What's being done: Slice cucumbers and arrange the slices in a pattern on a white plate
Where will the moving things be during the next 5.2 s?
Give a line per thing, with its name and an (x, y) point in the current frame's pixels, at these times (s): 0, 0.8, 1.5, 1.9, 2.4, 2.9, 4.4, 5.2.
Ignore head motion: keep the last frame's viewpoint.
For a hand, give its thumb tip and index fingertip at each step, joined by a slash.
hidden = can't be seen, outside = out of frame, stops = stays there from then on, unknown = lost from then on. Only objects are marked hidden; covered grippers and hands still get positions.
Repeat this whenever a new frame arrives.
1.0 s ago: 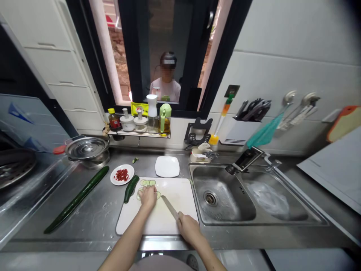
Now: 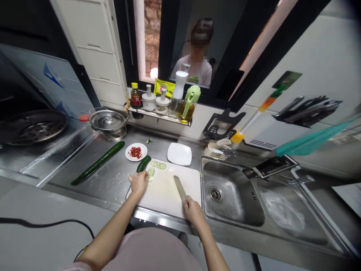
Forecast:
kitchen knife: (180, 189) (180, 189) (181, 189) (180, 188) (176, 192) stops
cucumber slice: (162, 166) (162, 166) (164, 169) (166, 179) stops
left hand: (147, 177)/(148, 176) (158, 170)/(158, 167) (161, 167)/(163, 167) (164, 176)/(165, 174) stops
right hand: (185, 201)/(185, 201) (185, 200)/(185, 201) (186, 201)/(185, 201) (185, 201)/(185, 201) (183, 204)/(182, 205) (182, 206)/(181, 206) (181, 201)/(178, 199) (182, 203)/(180, 201)

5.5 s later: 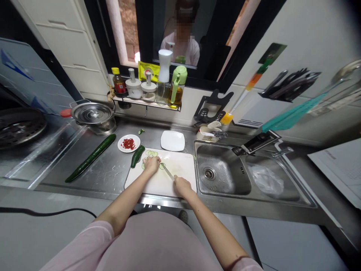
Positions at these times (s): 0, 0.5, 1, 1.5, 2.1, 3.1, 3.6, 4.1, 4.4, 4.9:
kitchen knife: (168, 172) (169, 174) (176, 174) (182, 172) (181, 171) (182, 172) (182, 171) (182, 171) (181, 170) (171, 174)
cucumber slice: (162, 166) (162, 165) (163, 166) (160, 172) (144, 169) stops
cucumber slice: (155, 154) (155, 154) (155, 154) (155, 154) (155, 154) (156, 154) (157, 153) (161, 156) (164, 164) (163, 165)
left hand: (158, 161)/(160, 162) (158, 161)/(160, 162) (160, 164)/(160, 163) (157, 170)/(158, 169) (141, 168)/(142, 167) (156, 153)/(158, 151) (156, 154)/(159, 154) (161, 155)/(162, 153) (164, 163)/(163, 163) (160, 162)/(159, 162)
right hand: (177, 182)/(175, 181) (179, 185)/(177, 184) (183, 185)/(183, 184) (187, 183)/(187, 181) (186, 183)/(186, 182) (187, 182)/(186, 183) (188, 182)/(187, 183) (187, 182)/(187, 182) (187, 181)/(186, 182) (178, 183)/(178, 185)

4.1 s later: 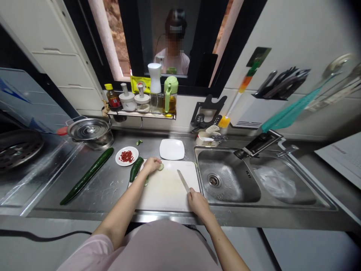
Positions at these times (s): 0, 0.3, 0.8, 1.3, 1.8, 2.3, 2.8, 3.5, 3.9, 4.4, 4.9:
kitchen knife: (184, 181) (183, 181) (172, 186) (172, 186) (170, 183) (169, 183) (172, 186) (172, 186) (175, 190) (183, 183) (182, 181)
cucumber slice: (161, 166) (164, 175) (163, 176) (163, 175) (163, 175) (163, 176) (163, 176) stops
left hand: (160, 165)/(161, 163) (163, 174)/(163, 174) (160, 174)/(159, 174) (159, 173)/(159, 173) (159, 173)/(159, 173) (159, 173)/(159, 173) (159, 173)/(159, 173) (159, 174)/(159, 173) (160, 173)/(160, 173) (161, 173)/(162, 173) (162, 174)/(163, 173)
right hand: (190, 193)/(190, 194) (190, 193)/(189, 193) (180, 196)/(180, 198) (181, 196)/(180, 197) (179, 194)/(177, 194) (179, 194)/(177, 193) (181, 198)/(179, 197) (181, 199)/(180, 198) (183, 200)/(182, 201) (188, 192)/(187, 195) (187, 189)/(187, 192)

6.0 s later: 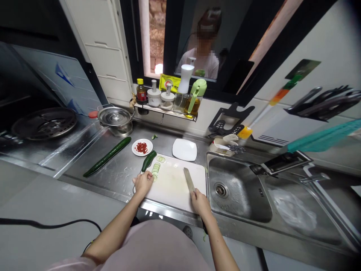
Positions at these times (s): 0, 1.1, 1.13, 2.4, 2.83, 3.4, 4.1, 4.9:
kitchen knife: (189, 181) (188, 181) (188, 181) (187, 180) (182, 186) (182, 186) stops
cucumber slice: (162, 160) (162, 160) (162, 160) (175, 175) stops
left hand: (152, 177)/(152, 176) (157, 166)/(158, 163) (158, 165)/(159, 161) (170, 173)/(171, 171) stops

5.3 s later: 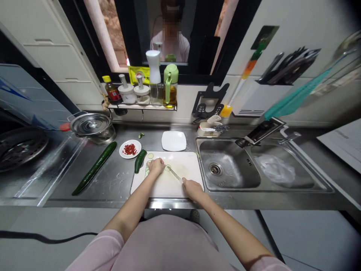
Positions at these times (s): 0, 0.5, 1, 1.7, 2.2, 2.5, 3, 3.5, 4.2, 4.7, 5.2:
kitchen knife: (175, 175) (185, 170) (186, 169) (185, 168) (184, 169) (184, 168) (183, 168) (183, 168) (183, 168) (182, 168) (179, 176)
cucumber slice: (168, 168) (168, 168) (167, 167) (149, 177) (147, 178) (148, 178) (148, 178) (148, 178) hidden hidden hidden
cucumber slice: (151, 156) (151, 156) (151, 156) (151, 156) (151, 156) (151, 156) hidden hidden (163, 157) (169, 168) (168, 168)
left hand: (165, 164)/(163, 164) (167, 166)/(166, 165) (165, 169)/(165, 167) (145, 178)/(146, 176) (143, 177)/(144, 174) (143, 175)/(144, 172) (152, 152)/(154, 149) (151, 152)/(153, 151) (162, 156)/(162, 157) (166, 165)/(167, 165) (165, 164)/(164, 166)
right hand: (185, 184)/(183, 183) (192, 180)/(192, 181) (192, 178)/(193, 179) (189, 178)/(191, 180) (189, 177)/(190, 179) (189, 176)/(190, 178) (188, 176)/(189, 178) (189, 176)/(190, 179) (189, 176)/(189, 178) (188, 178)/(189, 179) (188, 185)/(189, 187)

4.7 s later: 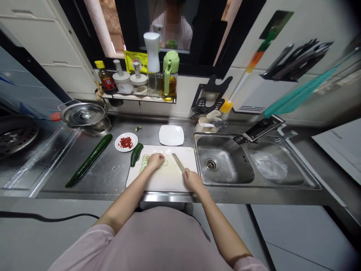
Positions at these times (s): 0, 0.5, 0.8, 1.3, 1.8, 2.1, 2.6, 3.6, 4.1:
kitchen knife: (179, 163) (175, 171) stops
right hand: (184, 173)/(185, 174) (184, 180)/(185, 182) (183, 181)/(184, 182) (184, 181)/(183, 181) (181, 179)/(181, 178) (180, 177)/(180, 176) (180, 178)/(180, 177) (180, 177)/(180, 177) (182, 180)/(181, 179)

